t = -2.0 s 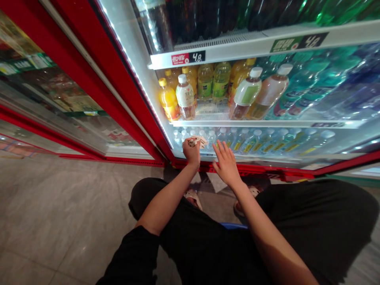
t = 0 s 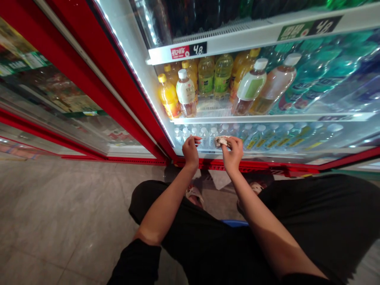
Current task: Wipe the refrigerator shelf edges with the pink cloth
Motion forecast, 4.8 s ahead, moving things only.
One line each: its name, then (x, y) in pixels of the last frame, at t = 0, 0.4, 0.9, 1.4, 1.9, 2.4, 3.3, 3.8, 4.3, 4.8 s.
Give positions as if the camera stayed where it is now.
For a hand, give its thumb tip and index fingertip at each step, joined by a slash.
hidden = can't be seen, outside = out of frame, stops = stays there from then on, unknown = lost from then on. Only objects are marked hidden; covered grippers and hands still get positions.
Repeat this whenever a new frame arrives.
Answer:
crumpled pale pink cloth: (222, 142) (226, 142) (233, 141) (239, 142) (240, 141) (248, 143) (260, 140) (259, 142) (264, 140) (270, 143)
left hand: (190, 134)/(199, 140) (200, 135)/(206, 139) (213, 148)/(222, 142) (215, 151)/(224, 146) (220, 154)/(231, 146) (231, 157)/(240, 143) (253, 156)/(253, 140) (248, 159)/(248, 145) (249, 159)/(249, 146) (255, 161)/(257, 146)
right hand: (223, 144)/(221, 139) (227, 143)/(226, 139) (233, 142)/(233, 137) (240, 143)/(240, 138) (242, 145)/(244, 138) (253, 144)/(250, 139) (266, 142)/(258, 138) (269, 146)/(256, 142) (271, 145)/(260, 140) (278, 144)/(269, 142)

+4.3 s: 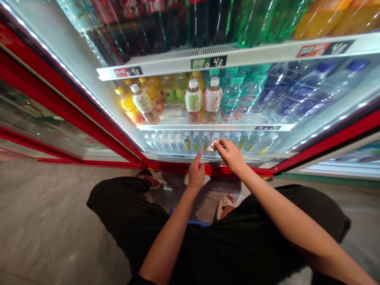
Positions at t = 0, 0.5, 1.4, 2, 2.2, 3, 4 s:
crumpled pale pink cloth: (213, 146) (217, 149) (222, 148) (230, 145) (230, 147) (239, 146) (262, 148)
left hand: (201, 163)/(202, 151) (205, 164)/(208, 151) (210, 165)/(213, 153) (212, 165)/(215, 154) (213, 166)/(216, 155) (218, 162)/(221, 150) (227, 160)/(231, 149)
right hand: (218, 150)/(210, 145) (222, 150)/(216, 148) (228, 150)/(224, 148) (234, 148)/(232, 144) (234, 149)/(231, 146) (241, 147)/(240, 145) (266, 147)/(268, 144)

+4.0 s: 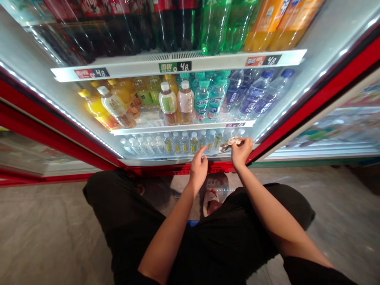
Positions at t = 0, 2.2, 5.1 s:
crumpled pale pink cloth: (233, 142) (261, 140) hidden
left hand: (204, 157)/(207, 146) (219, 162)/(224, 152) (225, 163)/(230, 155)
right hand: (236, 141)/(237, 138) (270, 132)/(271, 135) unknown

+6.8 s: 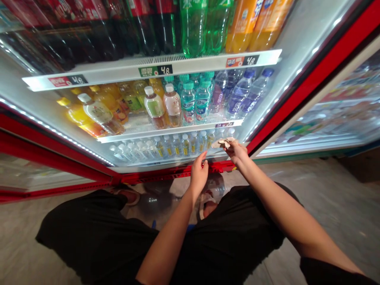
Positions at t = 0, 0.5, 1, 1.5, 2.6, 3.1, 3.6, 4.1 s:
crumpled pale pink cloth: (225, 143) (224, 144) (229, 144) (235, 145) (214, 151) (208, 150) (200, 154) (193, 154)
left hand: (206, 161)/(208, 152) (225, 151)/(221, 141) (228, 140)/(224, 142) (233, 141)/(227, 144) (216, 145)/(208, 147) (209, 145)/(203, 147) (202, 148)/(197, 150) (194, 148)/(189, 149)
right hand: (225, 140)/(229, 140) (227, 141)/(229, 141) (241, 138)/(238, 140) (260, 133)/(257, 135) (238, 133)/(235, 135) (224, 135)/(219, 140) (216, 139)/(211, 142) (209, 143)/(204, 145)

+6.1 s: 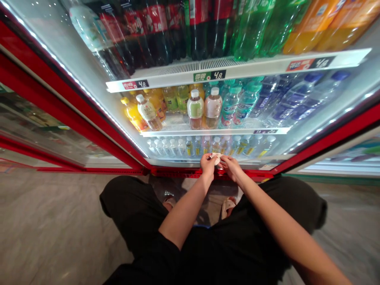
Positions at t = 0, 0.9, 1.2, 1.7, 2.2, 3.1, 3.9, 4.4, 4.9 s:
crumpled pale pink cloth: (216, 158) (218, 154) (215, 158) (208, 155) (205, 153) (209, 158) (210, 154) (203, 156) (202, 156)
left hand: (218, 155)/(212, 154) (197, 163)/(203, 158) (195, 168)/(204, 164) (199, 167)/(206, 157) (198, 166)/(208, 157) (191, 166)/(199, 162) (191, 165)/(199, 162) (193, 163)/(201, 153) (198, 161)/(203, 151)
right hand: (218, 156)/(220, 157) (223, 150)/(225, 150) (223, 152)/(223, 152) (208, 153)/(214, 156) (207, 153)/(209, 154) (211, 152)/(217, 156) (210, 151)/(217, 154) (203, 153)/(209, 155) (201, 154)/(205, 155)

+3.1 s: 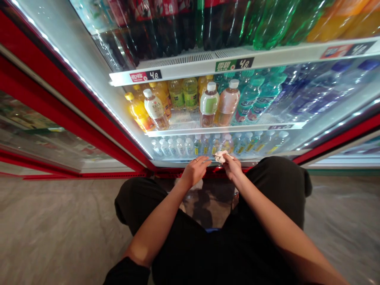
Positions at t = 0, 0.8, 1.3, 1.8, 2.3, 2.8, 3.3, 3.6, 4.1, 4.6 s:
crumpled pale pink cloth: (221, 157) (222, 153) (215, 155) (215, 155) (216, 156) (213, 156) (208, 156) stops
left hand: (204, 167)/(212, 162) (204, 166)/(212, 162) (207, 164)/(215, 153) (210, 161)/(216, 150) (211, 158)/(217, 153) (209, 160)/(215, 153) (208, 157)/(203, 153) (208, 155)/(202, 154) (204, 151)/(200, 153) (208, 152)/(201, 153)
right hand: (223, 150)/(229, 154) (223, 149)/(229, 152) (215, 152)/(221, 153) (214, 153)/(218, 154) (218, 153)/(221, 154) (214, 154)/(219, 154) (209, 156)/(214, 155) (213, 156)/(214, 154) (221, 154)/(221, 153) (214, 158)/(212, 153)

